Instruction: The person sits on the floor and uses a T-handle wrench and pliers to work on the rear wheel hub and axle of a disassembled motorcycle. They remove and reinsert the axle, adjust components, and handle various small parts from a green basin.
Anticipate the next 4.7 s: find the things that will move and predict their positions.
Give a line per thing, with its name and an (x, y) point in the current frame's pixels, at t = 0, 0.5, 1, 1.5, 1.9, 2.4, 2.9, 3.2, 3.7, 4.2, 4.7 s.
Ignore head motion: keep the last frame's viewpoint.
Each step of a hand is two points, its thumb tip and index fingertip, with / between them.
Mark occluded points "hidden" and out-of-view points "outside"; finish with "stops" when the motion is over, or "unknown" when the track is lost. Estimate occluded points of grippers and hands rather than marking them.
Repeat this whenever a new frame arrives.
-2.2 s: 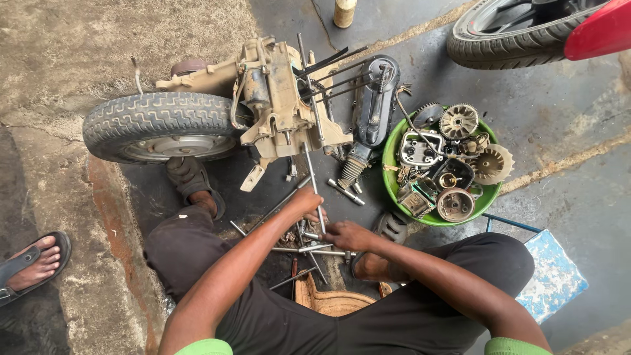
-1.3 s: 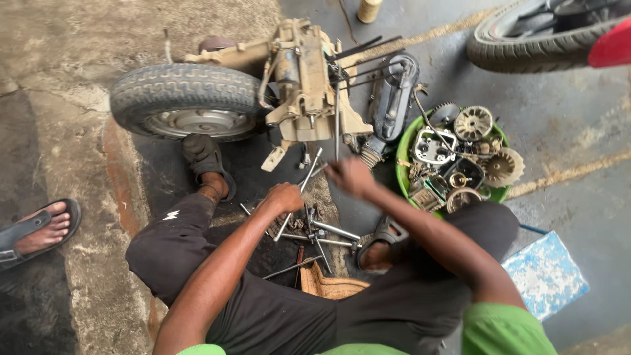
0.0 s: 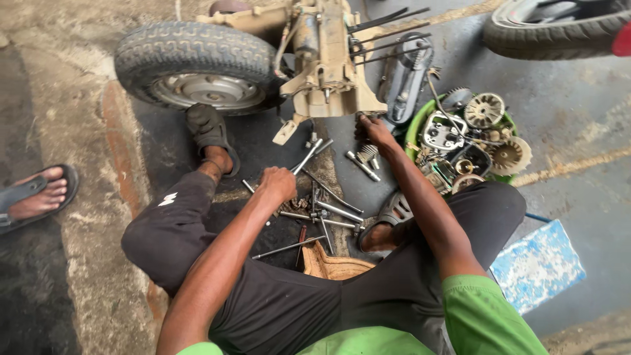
silver T-handle socket wrench: (299, 169) (298, 169) (299, 168) (297, 169) (304, 170) (360, 174) (371, 167) (365, 163) (370, 168) (362, 166) (373, 169)
left hand: (290, 189)/(285, 184) (285, 187)/(282, 186) (284, 185)/(280, 186) (285, 186)/(281, 185) (292, 185)/(290, 185) (346, 160)/(341, 160) (344, 127)/(346, 117) (345, 131)/(348, 124) stops
right hand: (363, 115)/(358, 127) (356, 115)/(362, 130) (359, 112)/(363, 116) (368, 121)/(371, 116) (361, 135)/(362, 128) (357, 176)/(362, 171) (369, 170)/(364, 176) (362, 170)/(359, 177) (363, 170)/(362, 174) stops

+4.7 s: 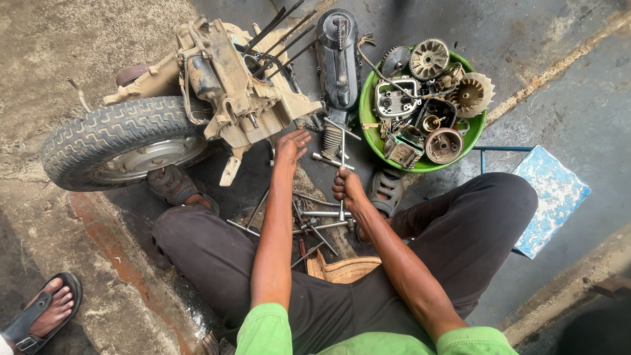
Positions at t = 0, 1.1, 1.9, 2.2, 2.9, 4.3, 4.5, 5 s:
silver T-handle socket wrench: (343, 166) (340, 156) (332, 174) stops
left hand: (302, 142)/(303, 129) (299, 142)/(301, 129) (290, 130)/(292, 128) (287, 133)/(288, 129) (285, 136)/(287, 130) stops
right hand: (336, 168)/(335, 173) (340, 164)/(340, 171) (329, 179)/(329, 183) (328, 177)/(328, 181) (327, 176)/(328, 182) (331, 174)/(330, 181) (329, 174)/(330, 178) (327, 178)/(326, 183)

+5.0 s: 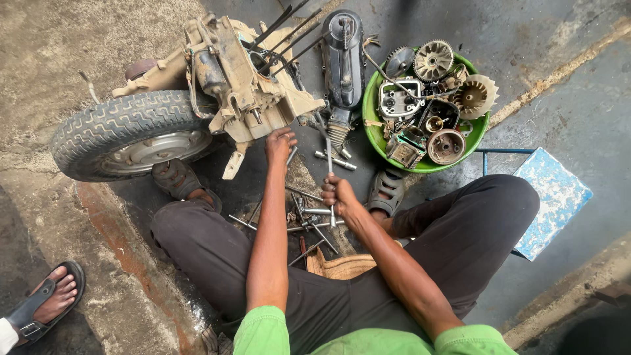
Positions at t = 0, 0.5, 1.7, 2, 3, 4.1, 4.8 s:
silver T-handle socket wrench: (330, 174) (335, 174) (320, 169) (339, 165) (337, 169) (332, 172) (329, 189)
small red-handled screwdriver: (304, 248) (304, 248) (304, 248) (304, 248) (304, 248) (304, 248) (289, 263)
left hand: (286, 137)/(289, 130) (286, 137)/(288, 129) (284, 136)/(287, 129) (297, 124)/(293, 134) (299, 128)/(301, 140) (263, 178)/(264, 177) (226, 212)/(227, 210)
right hand: (329, 177)/(328, 182) (332, 172)/(332, 180) (322, 174)/(320, 180) (337, 169)/(337, 177) (334, 172)/(333, 181) (333, 179)/(335, 186) (298, 259)/(299, 256)

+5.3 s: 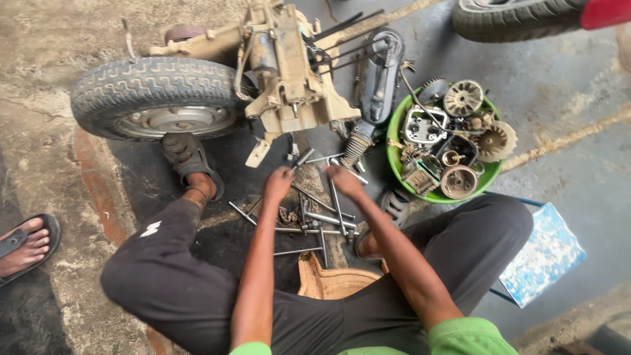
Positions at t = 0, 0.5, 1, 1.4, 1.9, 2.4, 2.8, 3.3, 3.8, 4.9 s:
scooter engine and rear wheel assembly: (232, 87) (232, 87) (232, 87) (232, 87) (248, 81) stops
small red-handled screwdriver: (316, 212) (349, 141) (348, 137) (350, 142) (349, 136) (351, 139) (365, 132) (349, 141) stops
left hand: (293, 173)/(293, 174) (343, 145)/(353, 143) (340, 146)/(351, 148) (346, 135)/(340, 147) (317, 75)/(313, 53) (318, 76)/(316, 56) stops
right hand: (329, 172)/(334, 169) (350, 149)/(344, 158) (346, 148)/(342, 162) (344, 154)/(337, 165) (342, 150)/(340, 171) (341, 150)/(339, 169) (347, 147)/(348, 151) (345, 153)/(341, 171) stops

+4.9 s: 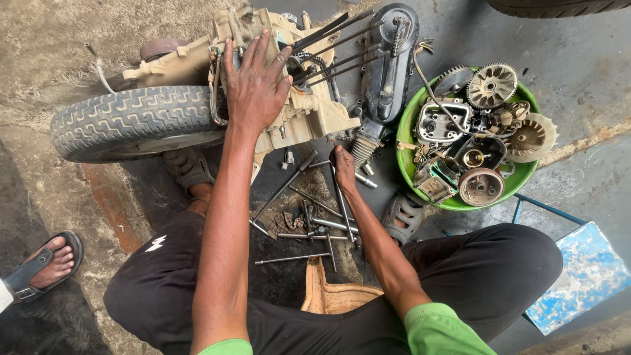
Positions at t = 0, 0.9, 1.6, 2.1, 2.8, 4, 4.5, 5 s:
silver T-handle socket wrench: (340, 200) (340, 200) (340, 200) (340, 200) (340, 200) (340, 200) (331, 197) (310, 218)
scooter engine and rear wheel assembly: (213, 97) (208, 99) (203, 101) (205, 100) (200, 100) hidden (124, 188) (124, 188)
small red-handled screwdriver: (335, 145) (336, 145) (333, 142) (330, 149) (335, 147) hidden (364, 179) (364, 179)
right hand: (340, 147)/(339, 162) (340, 145)/(337, 169) (335, 142)/(333, 156) (311, 163)/(320, 157) (331, 158)/(337, 153) (315, 195)/(318, 194) (339, 195)/(351, 188) (326, 210)/(330, 218)

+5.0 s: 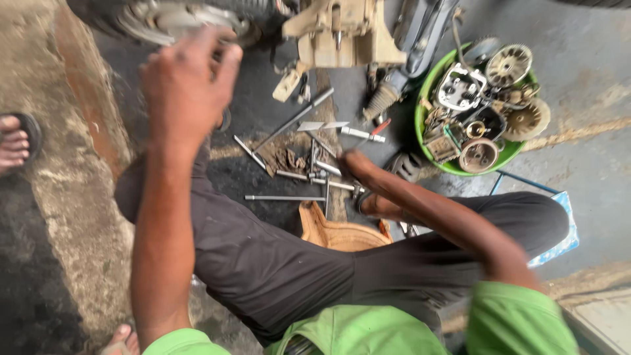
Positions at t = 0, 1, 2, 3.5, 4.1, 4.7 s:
ball-peen hammer with chrome handle: (329, 169) (329, 169) (329, 169) (338, 168) (375, 109) (386, 96)
left hand: (230, 51)/(224, 37) (170, 72)/(162, 55) (183, 73)/(181, 68) (226, 96)/(223, 91) (324, 114)/(323, 111) (319, 122)/(317, 117)
right hand: (337, 155)/(338, 165) outside (398, 119)/(401, 116) (333, 164)/(334, 160) (371, 114)/(379, 110) (382, 105)/(389, 103)

